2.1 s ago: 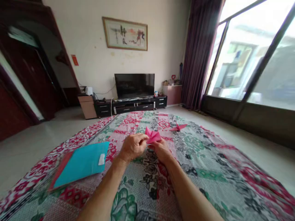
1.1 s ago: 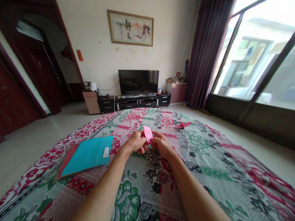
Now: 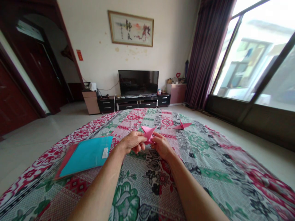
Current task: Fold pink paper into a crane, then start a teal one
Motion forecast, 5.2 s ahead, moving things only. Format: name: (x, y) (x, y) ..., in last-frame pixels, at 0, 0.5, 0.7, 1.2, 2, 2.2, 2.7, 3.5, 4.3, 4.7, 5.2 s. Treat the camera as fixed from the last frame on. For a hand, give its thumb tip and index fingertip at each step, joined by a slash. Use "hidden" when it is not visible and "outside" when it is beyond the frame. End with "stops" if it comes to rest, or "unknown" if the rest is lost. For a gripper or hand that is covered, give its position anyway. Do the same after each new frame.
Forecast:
left hand: (148, 139)/(149, 139) (148, 139)/(149, 140) (148, 139)/(149, 141) (148, 139)/(150, 141) (147, 139)/(149, 139) (147, 139)/(149, 139) (148, 138)/(150, 137) (147, 139)/(149, 139) (148, 132)/(149, 132) (146, 135)/(145, 132) (144, 134)/(145, 135)

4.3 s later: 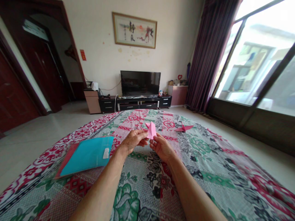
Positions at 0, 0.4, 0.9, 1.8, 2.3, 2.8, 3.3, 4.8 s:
partly folded pink paper: (151, 131) (154, 132) (145, 133) (147, 132) (147, 132) (142, 131) (144, 134) (145, 132)
left hand: (149, 134)/(151, 134) (147, 137)/(146, 133) (146, 136)/(146, 136) (148, 138)/(148, 135) (146, 135)/(145, 138) (147, 136)/(145, 136) (147, 139)/(147, 139) (145, 135)/(144, 135)
right hand: (153, 137)/(153, 134) (154, 140)/(153, 137) (150, 140)/(147, 140) (152, 135)/(152, 136) (152, 135)/(152, 136) (154, 134)/(154, 133) (154, 134)/(153, 134) (151, 137)/(150, 136)

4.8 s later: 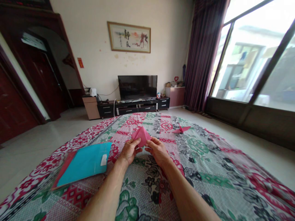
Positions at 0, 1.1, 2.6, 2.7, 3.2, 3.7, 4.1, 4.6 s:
right hand: (148, 141)/(147, 139) (149, 139)/(148, 140) (149, 139)/(149, 136) (150, 138)/(149, 138) (147, 139)/(146, 140) (146, 141)/(144, 142) (145, 142)/(143, 142) (145, 145)/(139, 141)

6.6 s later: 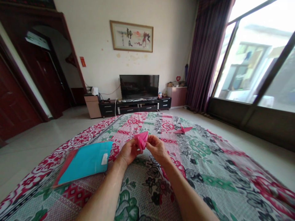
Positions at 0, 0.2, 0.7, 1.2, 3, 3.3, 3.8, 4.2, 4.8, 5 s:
partly folded pink paper: (142, 140) (141, 139) (139, 136) (140, 136) (140, 135) (140, 139) (152, 136) (156, 136) stops
right hand: (144, 142)/(145, 139) (145, 143)/(148, 141) (147, 143)/(146, 141) (146, 142)/(146, 141) (143, 144)/(140, 141) (144, 141)/(147, 135) (151, 140)/(150, 139) (158, 138)/(157, 140) (154, 137)/(155, 136) (157, 136)/(153, 138)

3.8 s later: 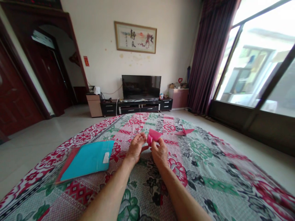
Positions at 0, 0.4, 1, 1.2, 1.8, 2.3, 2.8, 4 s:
left hand: (147, 139)/(145, 134) (154, 148)/(158, 141) (151, 142)/(153, 144) (150, 142)/(153, 145) (148, 141)/(148, 142) stops
right hand: (153, 140)/(152, 140) (159, 139)/(158, 141) (156, 137)/(156, 137) (158, 136)/(154, 139) (158, 138)/(156, 139) (155, 138)/(152, 140) (154, 138)/(152, 139) (150, 142)/(150, 141)

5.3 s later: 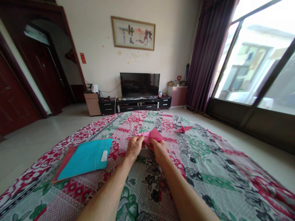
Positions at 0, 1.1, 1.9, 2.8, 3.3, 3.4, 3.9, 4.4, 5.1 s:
partly folded pink paper: (152, 136) (149, 135) (147, 137) (145, 140) (151, 134) stops
left hand: (144, 136)/(146, 141) (144, 137)/(144, 139) (143, 140)/(146, 140) (141, 134)/(141, 138) (147, 140)/(147, 139) (147, 139)/(146, 139) (145, 137)/(143, 135) (145, 138)/(145, 137) (145, 138)/(145, 136)
right hand: (150, 138)/(150, 138) (147, 139)/(148, 137) (152, 138)/(153, 133) (144, 143)/(143, 137) (147, 138)/(148, 137) stops

